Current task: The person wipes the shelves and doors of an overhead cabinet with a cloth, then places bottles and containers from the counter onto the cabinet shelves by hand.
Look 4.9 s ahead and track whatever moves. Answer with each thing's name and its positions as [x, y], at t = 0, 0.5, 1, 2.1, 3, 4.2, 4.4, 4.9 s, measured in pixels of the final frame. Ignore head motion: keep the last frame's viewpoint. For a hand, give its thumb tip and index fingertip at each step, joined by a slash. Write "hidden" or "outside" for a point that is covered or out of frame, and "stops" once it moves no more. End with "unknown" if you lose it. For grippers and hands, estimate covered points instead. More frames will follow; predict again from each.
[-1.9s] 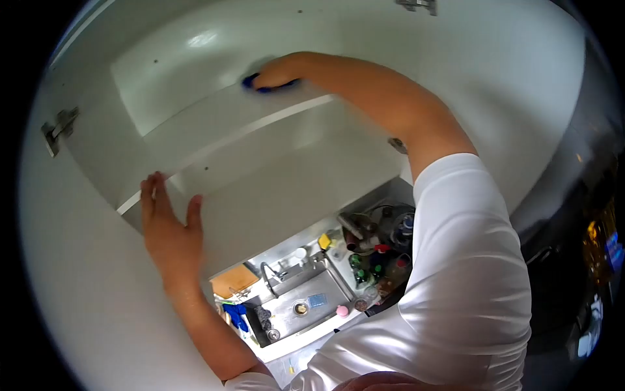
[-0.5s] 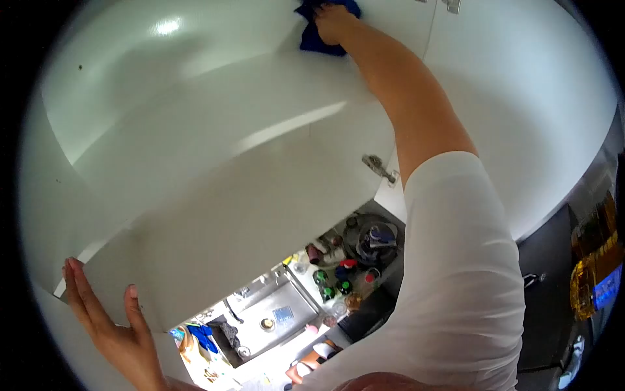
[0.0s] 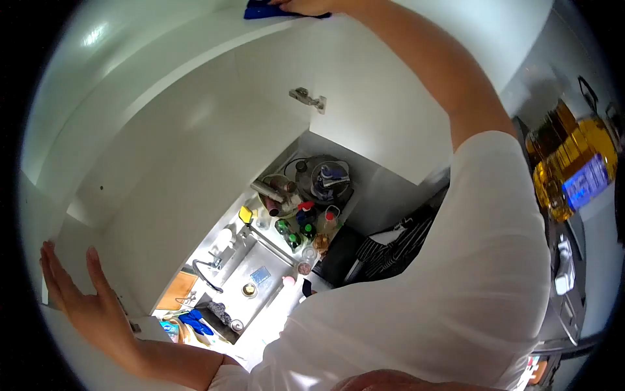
blue cleaning cloth: [269, 10] [151, 82] [269, 158] [247, 333] [253, 309] [233, 324] [239, 335] outside
left hand: [80, 251]/[46, 238] [73, 250]/[45, 242] [266, 189]/[260, 167] [210, 331]/[225, 332] [228, 346]/[228, 346] [227, 320]/[228, 315] [221, 329]/[221, 323] unknown
right hand: [283, 8]/[277, 9] [102, 154]/[91, 148] [272, 133]/[259, 116] [237, 314]/[236, 315] [262, 271]/[252, 250] [264, 324]/[244, 316] [254, 320]/[220, 311] outside

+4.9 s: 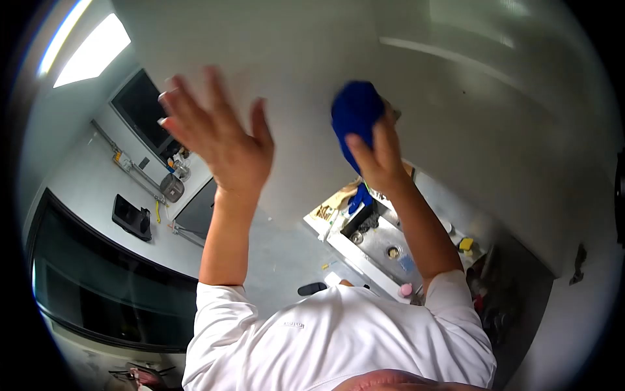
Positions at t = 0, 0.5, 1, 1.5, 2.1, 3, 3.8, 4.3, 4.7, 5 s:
blue cleaning cloth: [356, 117] outside outside outside [338, 27] [342, 161] [240, 138] [244, 186] [129, 65] [136, 39]
left hand: [260, 100]/[227, 68] [144, 111]/[177, 78] [137, 127]/[180, 74] [146, 117]/[189, 75] [152, 112]/[191, 74] [154, 98]/[186, 81] [148, 102]/[190, 77] [124, 117]/[174, 79] [132, 112]/[170, 75] [178, 103]/[171, 82]
right hand: [345, 138]/[354, 113] [167, 19]/outside [140, 34]/[143, 10] outside [294, 67]/[316, 51] [314, 175]/[324, 159] [254, 161]/[248, 153] [265, 194]/[249, 194] [162, 62]/[137, 64] [166, 48]/[136, 44]

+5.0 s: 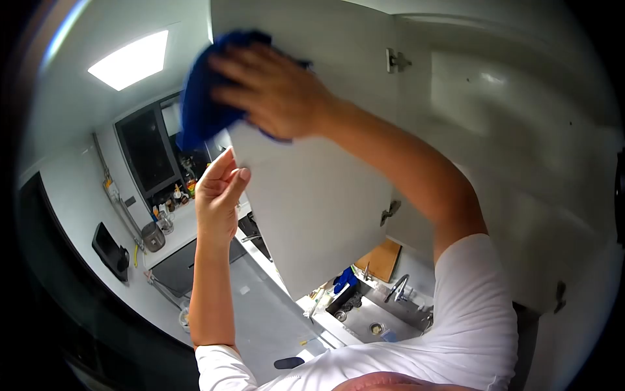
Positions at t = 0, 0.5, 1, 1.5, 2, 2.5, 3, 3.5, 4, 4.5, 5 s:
blue cleaning cloth: [223, 86] [377, 69] [371, 235] [441, 287] [492, 345] hidden hidden hidden hidden hidden hidden
left hand: [245, 171]/[237, 146] [244, 173]/[238, 150] [323, 232]/[312, 210] [426, 281]/[438, 282] [494, 329]/[504, 338] unknown
right hand: [248, 112]/[224, 92] [350, 91]/[360, 77] [362, 251]/[363, 237] [462, 282]/[448, 274] [511, 354]/[516, 361] unknown

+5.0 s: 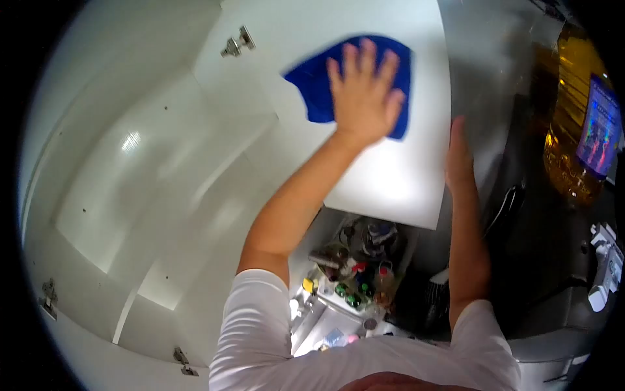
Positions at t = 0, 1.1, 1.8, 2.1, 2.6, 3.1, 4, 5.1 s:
blue cleaning cloth: [352, 86] [398, 214] [361, 207] [419, 237] [415, 239] [418, 235] [391, 228] [365, 228]
left hand: [396, 94]/[384, 58] [406, 226]/[409, 211] [384, 208]/[363, 195] [397, 221]/[398, 221] [387, 222]/[403, 215] [391, 223]/[406, 219] [377, 221]/[390, 220] [368, 215]/[355, 214]
right hand: [459, 115]/[432, 112] [453, 118]/[437, 109] [453, 119]/[435, 109] [450, 126]/[433, 113] [452, 128]/[436, 114] [450, 129]/[432, 116] [447, 128]/[434, 135] [449, 136]/[440, 124]

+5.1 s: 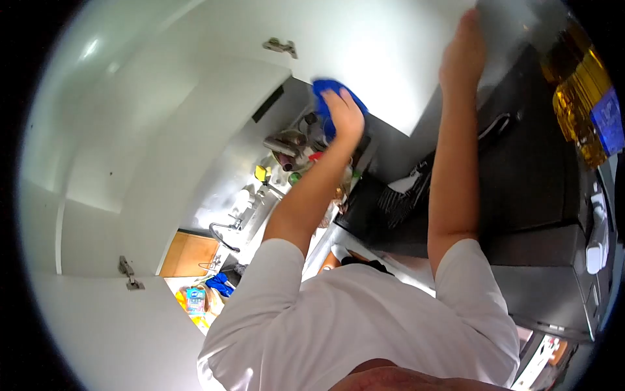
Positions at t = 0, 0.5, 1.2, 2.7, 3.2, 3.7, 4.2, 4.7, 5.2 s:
blue cleaning cloth: [337, 103] [314, 109] outside hidden hidden hidden [75, 91] [88, 113] [69, 214]
left hand: [344, 88]/[328, 87] [278, 77]/[301, 78] [55, 138]/[53, 126] [65, 212]/[54, 209] [67, 209]/[58, 207] [65, 214]/[55, 210] [69, 213]/[60, 212] [79, 225]/[64, 220] [103, 248]/[90, 245]
right hand: [468, 22]/[456, 13] [361, 73]/[373, 47] unknown

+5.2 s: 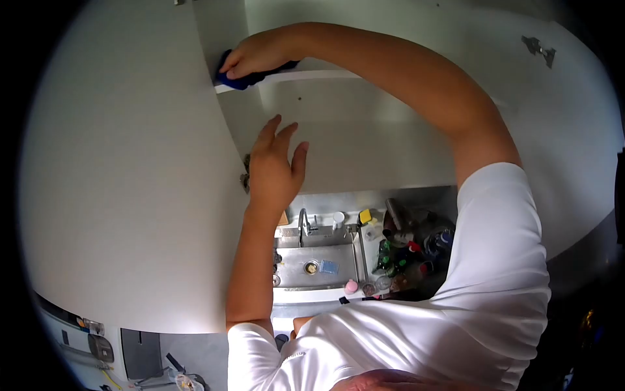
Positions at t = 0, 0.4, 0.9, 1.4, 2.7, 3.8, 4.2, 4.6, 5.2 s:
blue cleaning cloth: [246, 74] [358, 65] [299, 63] hidden [328, 175] stops
left hand: [302, 144]/[293, 127] [309, 167]/[302, 151] [344, 180]/[339, 168] [331, 239]/[328, 231] [324, 259]/[320, 250] [335, 301]/[330, 296] [330, 306]/[324, 302] [332, 305]/[327, 301] [371, 268]/[367, 266]
right hand: [232, 79]/[225, 74] [355, 78]/[346, 60] [294, 88]/[292, 77] [469, 99]/[468, 81] [361, 145]/[348, 135] [377, 253]/[392, 248] [377, 254]/[391, 251] [384, 251]/[388, 252] [385, 252]/[391, 252]

